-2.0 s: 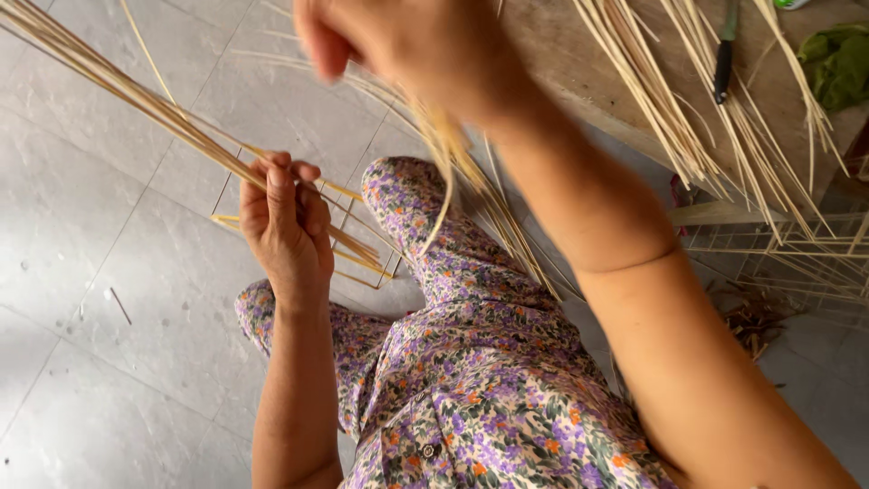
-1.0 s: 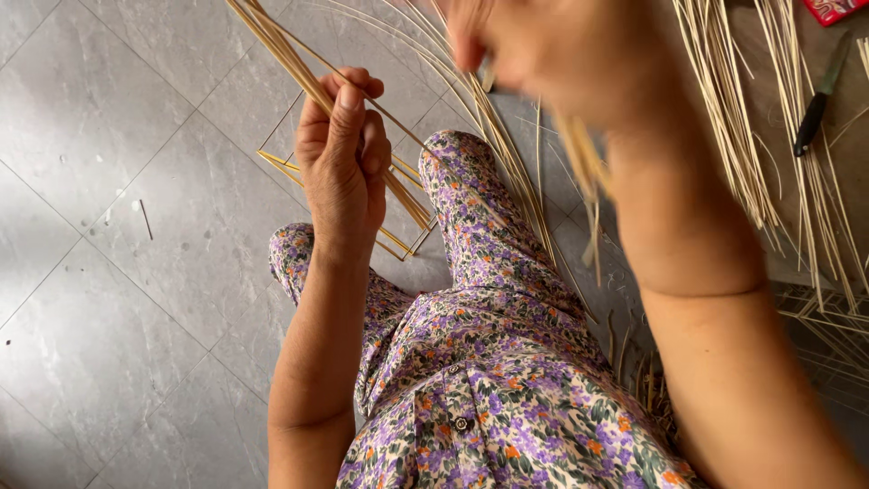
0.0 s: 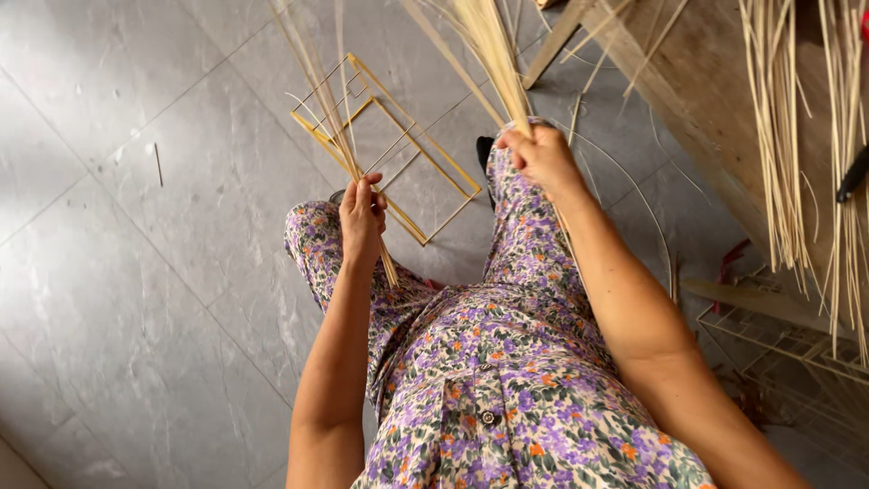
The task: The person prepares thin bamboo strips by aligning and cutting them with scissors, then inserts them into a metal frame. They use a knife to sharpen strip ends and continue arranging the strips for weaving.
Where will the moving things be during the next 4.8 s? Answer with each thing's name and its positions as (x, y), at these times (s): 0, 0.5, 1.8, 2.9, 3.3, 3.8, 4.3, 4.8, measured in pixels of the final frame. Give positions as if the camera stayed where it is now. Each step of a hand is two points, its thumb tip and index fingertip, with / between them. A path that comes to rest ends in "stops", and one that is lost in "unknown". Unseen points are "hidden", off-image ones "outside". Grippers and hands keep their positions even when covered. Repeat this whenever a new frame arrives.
large bundle of bamboo strips: (496, 61) (515, 74) outside (339, 137) (407, 80) (498, 88) (465, 79) (450, 57)
small bundle of bamboo strips: (333, 122) (296, 148) (285, 104) (330, 95) (333, 85) (319, 118) (357, 104) (365, 117)
left hand: (362, 180)/(378, 178) (325, 179)/(339, 170) (366, 147)/(389, 138) (403, 169)/(421, 180) (372, 174)/(391, 163) (355, 178)/(372, 177) (375, 186)/(378, 166) (372, 181)/(373, 161)
right hand: (506, 132)/(502, 144) (525, 125)/(522, 145) (473, 131)/(466, 151) (445, 222)/(442, 232) (484, 193)/(479, 210) (530, 174)/(521, 194) (513, 181)/(502, 199) (502, 182)/(493, 202)

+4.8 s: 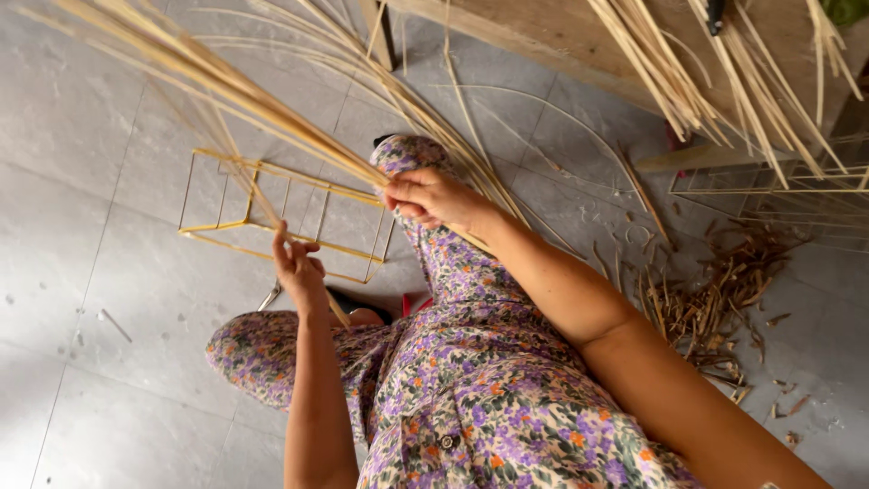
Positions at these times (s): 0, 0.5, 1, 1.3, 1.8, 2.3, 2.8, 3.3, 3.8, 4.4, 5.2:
large bundle of bamboo strips: (265, 109) (299, 115) (234, 130) (247, 99) (253, 119) (377, 55) outside outside outside outside (293, 125)
small bundle of bamboo strips: (251, 190) (224, 218) (228, 180) (291, 152) (297, 149) (378, 75) (560, 14) (553, 7) (535, 38) stops
left hand: (294, 242)/(285, 223) (279, 251)/(270, 237) (270, 207)/(266, 187) (340, 186)/(338, 167) (383, 187)/(378, 163) (419, 171)/(409, 141) (415, 189)/(418, 171) (416, 189)/(420, 173) (415, 188)/(420, 173) (414, 186)/(420, 172) (344, 171)/(359, 132)
right hand: (391, 189)/(394, 210) (401, 181)/(403, 206) (387, 214)/(393, 229) (391, 212)/(388, 193) (406, 201)/(411, 188) (451, 133)/(450, 134) (557, 28)/(564, 32) (558, 29)/(566, 31) (584, 16)/(587, 34) outside (399, 190)/(400, 206)

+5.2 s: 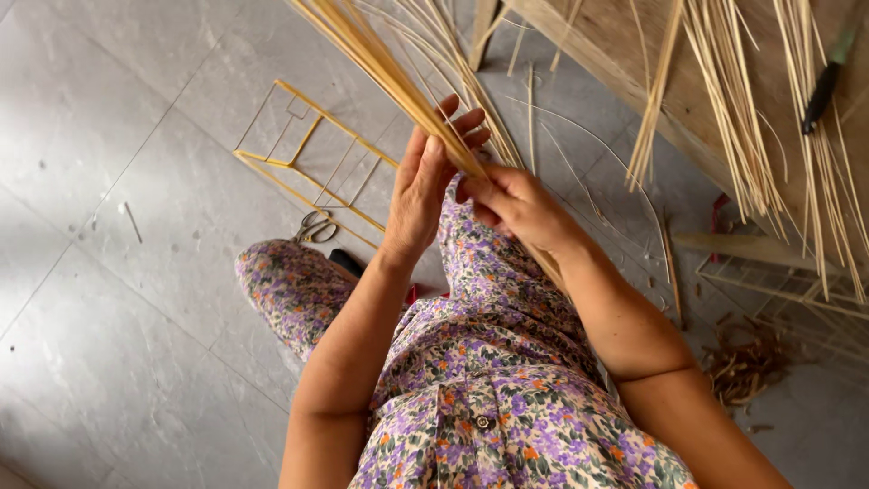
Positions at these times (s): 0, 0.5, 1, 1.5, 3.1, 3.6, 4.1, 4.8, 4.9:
large bundle of bamboo strips: (401, 88) (314, 132) (168, 153) (41, 154) (159, 226) (169, 232) (148, 240) (123, 280) (107, 293)
rectangular woven basket: hidden hidden hidden hidden outside outside outside (329, 135) (327, 143)
left hand: (434, 147)/(458, 116) (295, 143)/(312, 126) (101, 155)/(115, 132) (64, 179)/(68, 145) (200, 217)/(218, 203) (206, 230)/(222, 214) (189, 238)/(200, 225) (159, 284)/(175, 270) (125, 293)/(145, 277)
right hand: (473, 183)/(465, 199) (443, 232)/(432, 242) (443, 209)/(422, 229) (449, 203)/(429, 225) outside unknown

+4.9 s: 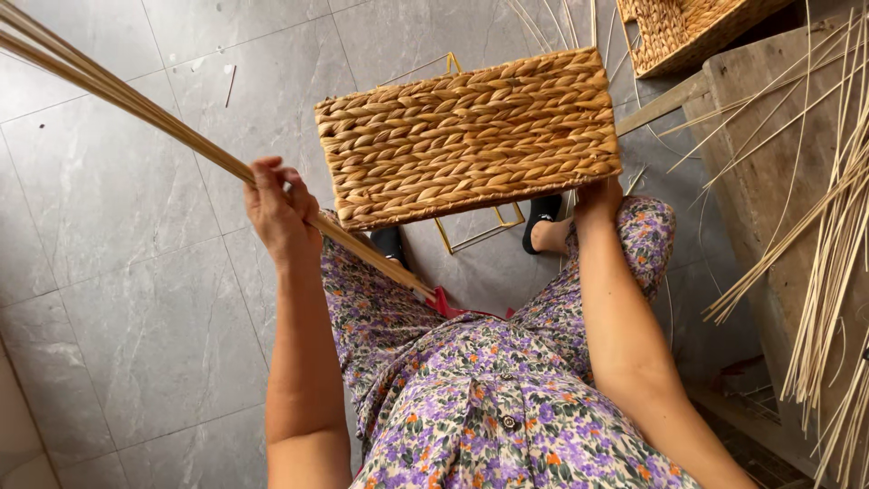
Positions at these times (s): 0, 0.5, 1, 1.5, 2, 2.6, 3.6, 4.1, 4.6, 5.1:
large bundle of bamboo strips: (204, 147) (437, 100) (523, 121) (521, 134) (502, 130) (509, 146) stops
black-handled knife: outside outside outside outside outside outside outside (753, 352) (764, 304) (775, 311)
left hand: (257, 165)/(278, 161) (453, 105)/(466, 121) (547, 149)/(555, 152) (530, 196)/(537, 187) (502, 223)/(511, 215) (479, 244)/(486, 240) (473, 260)/(480, 256) (481, 247)/(485, 235) (492, 254)/(499, 240) (539, 226)/(564, 189)
right hand: (612, 149)/(595, 133) (643, 190)/(648, 175) (579, 237)/(570, 225) (599, 246)/(614, 213) (652, 245)/(670, 223) outside outside (724, 332)/(729, 330) (740, 295)/(739, 299) (750, 295)/(752, 297)

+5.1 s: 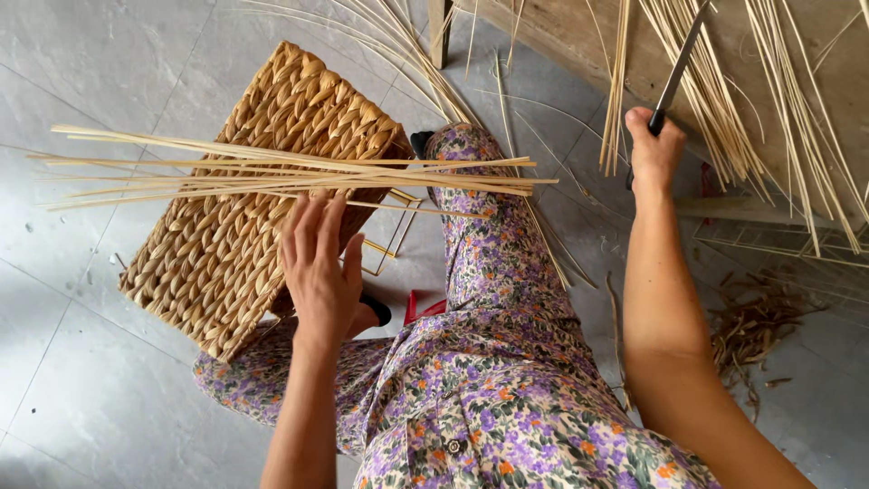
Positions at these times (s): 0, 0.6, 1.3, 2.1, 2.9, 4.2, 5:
large bundle of bamboo strips: (299, 173) (301, 183) (219, 182) (241, 183) stops
black-handled knife: (665, 102) (656, 128) (664, 146) (655, 118) (614, 63) (696, 66) (661, 125)
single bamboo strip: hidden hidden hidden hidden hidden (664, 75) (626, 105)
left hand: (359, 234)/(338, 196) (355, 193)/(343, 169) (271, 118)/(258, 122) (263, 171)/(240, 154) (332, 216)/(333, 201) (346, 231)/(350, 218) (388, 258)/(392, 254)
right hand: (628, 109)/(634, 107) (623, 137)/(624, 134) (629, 150)/(628, 148) (623, 130)/(631, 125) (594, 83)/(603, 85) (663, 77)/(662, 79) (613, 153)/(614, 149)

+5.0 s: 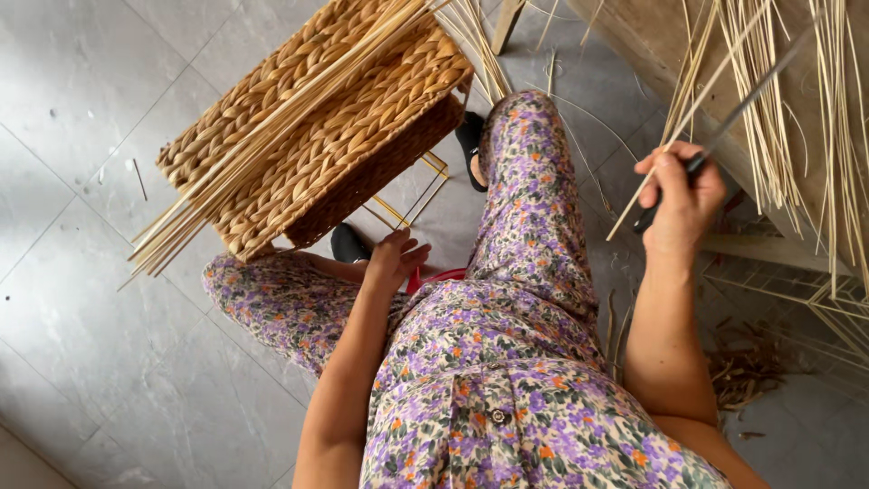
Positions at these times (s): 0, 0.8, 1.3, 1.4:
black-handled knife: (713, 143) (403, 109) (386, 100) (374, 87)
single bamboo strip: (690, 111) (352, 89) (364, 105) (338, 84)
yellow metal wire frame: (405, 193) (412, 187) (395, 162) (387, 154)
left hand: (407, 224)/(409, 224) (397, 203)/(411, 207) (378, 187)/(387, 183) (370, 182)/(380, 178)
right hand: (665, 156)/(666, 154) (420, 136)/(415, 117) (403, 124)/(394, 95) (394, 113)/(384, 86)

